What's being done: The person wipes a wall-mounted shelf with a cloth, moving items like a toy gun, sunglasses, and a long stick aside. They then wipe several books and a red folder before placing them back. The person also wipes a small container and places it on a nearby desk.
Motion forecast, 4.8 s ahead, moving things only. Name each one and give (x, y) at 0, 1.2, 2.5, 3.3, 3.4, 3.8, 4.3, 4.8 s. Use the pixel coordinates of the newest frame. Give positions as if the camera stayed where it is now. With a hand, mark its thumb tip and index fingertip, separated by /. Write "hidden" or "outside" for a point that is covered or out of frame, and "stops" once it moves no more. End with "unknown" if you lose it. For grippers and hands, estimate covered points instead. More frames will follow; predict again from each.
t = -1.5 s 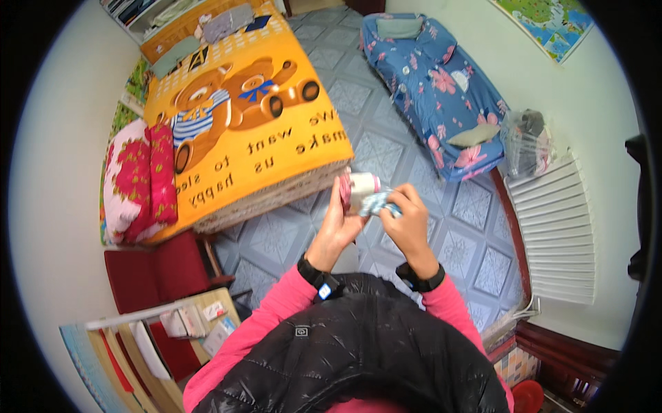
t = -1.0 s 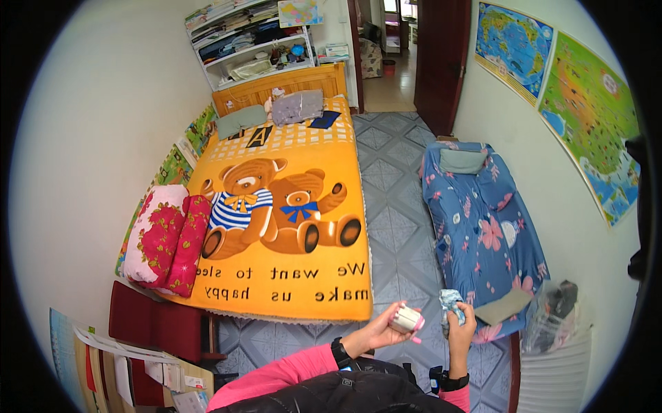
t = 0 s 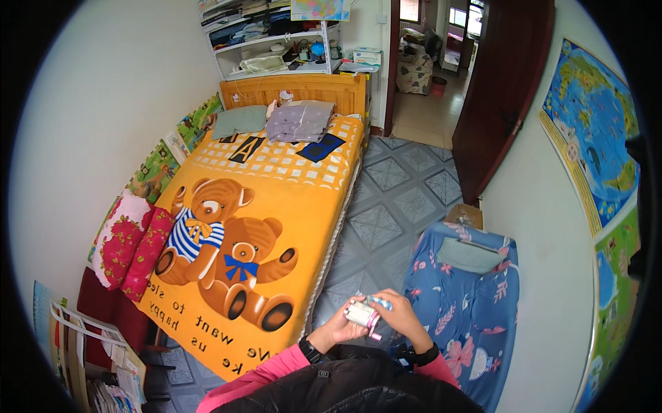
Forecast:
pink and white pencil sharpener: (362, 315) (376, 102) (320, 65) (303, 60) stops
blue and white cloth: (381, 303) (366, 109) (342, 118) (352, 138) (348, 134) (306, 131) (302, 130) (302, 137)
left hand: (359, 296)/(376, 308) (363, 110)/(374, 112) (336, 120)/(340, 117) (347, 142)/(349, 139) (342, 138)/(343, 136) (301, 130)/(304, 131) (295, 131)/(298, 131) (295, 138)/(298, 138)
right hand: (373, 305)/(374, 299) (380, 106)/(372, 96) (321, 67)/(318, 69) (303, 57)/(304, 60) (303, 58)/(305, 60) (305, 64)/(307, 62) (308, 56)/(309, 58) (310, 60)/(309, 60)

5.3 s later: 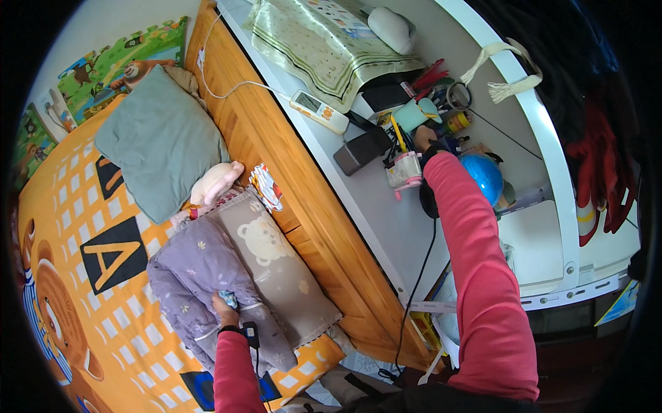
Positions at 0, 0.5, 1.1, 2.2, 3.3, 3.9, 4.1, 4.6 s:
pink and white pencil sharpener: (404, 172) (404, 172) (404, 172) (428, 147) (424, 132) stops
blue and white cloth: (229, 299) (229, 299) (231, 294) (231, 293) (230, 296) (227, 296) (222, 341) outside
blue pen-like tool: hidden hidden hidden (410, 184) (410, 184) (410, 184) (410, 184) (405, 170)
left hand: (214, 289)/(220, 289) (215, 287)/(222, 286) (217, 284)/(225, 284) (218, 283)/(227, 283) (217, 286)/(225, 285) (216, 286)/(224, 289) (216, 335)/(220, 337) outside
right hand: (419, 136)/(420, 135) (415, 134)/(416, 136) (454, 120)/(457, 117) (432, 153)/(435, 140) (432, 129)/(437, 118) (347, 131)/(341, 132) (265, 308)/(260, 305) (418, 162)/(421, 158)

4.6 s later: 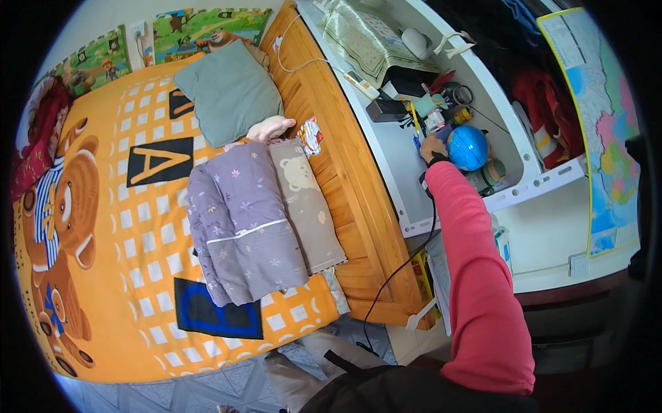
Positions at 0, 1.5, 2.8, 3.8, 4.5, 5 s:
blue and white cloth: (225, 409) (262, 385) (252, 403) outside hidden hidden
left hand: (217, 407)/(225, 410) (245, 378)/(256, 381) (240, 401)/(249, 402) unknown
right hand: (428, 140)/(431, 139) (468, 132)/(469, 131) (409, 108)/(408, 107) outside unknown

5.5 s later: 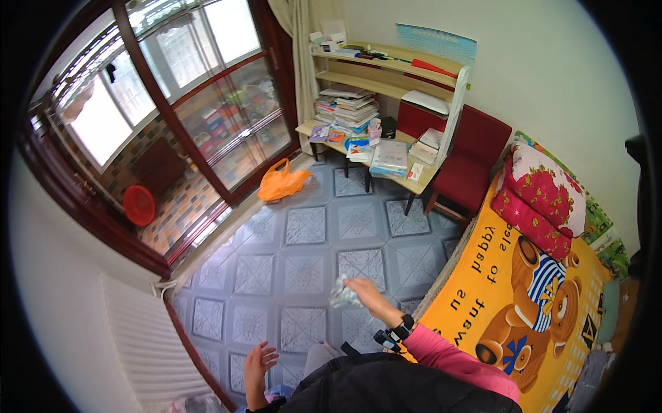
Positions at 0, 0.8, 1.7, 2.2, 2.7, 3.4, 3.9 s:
blue and white cloth: (344, 294) (394, 177) (409, 140) (426, 143) (439, 120) (439, 111) (384, 101)
thin white book: (426, 101) (426, 101) (426, 101) (428, 103) (424, 114) (408, 108) (400, 107)
left hand: (258, 347)/(266, 343) (323, 140)/(327, 143) (407, 105)/(408, 110) (415, 97)/(416, 101) (407, 113)/(407, 115) (389, 105)/(393, 109) (377, 104)/(385, 107)
right hand: (348, 281)/(343, 288) (399, 169)/(394, 175) (418, 138)/(410, 141) (434, 140)/(427, 143) (437, 117)/(439, 121) (435, 112)/(439, 109) (380, 105)/(379, 101)

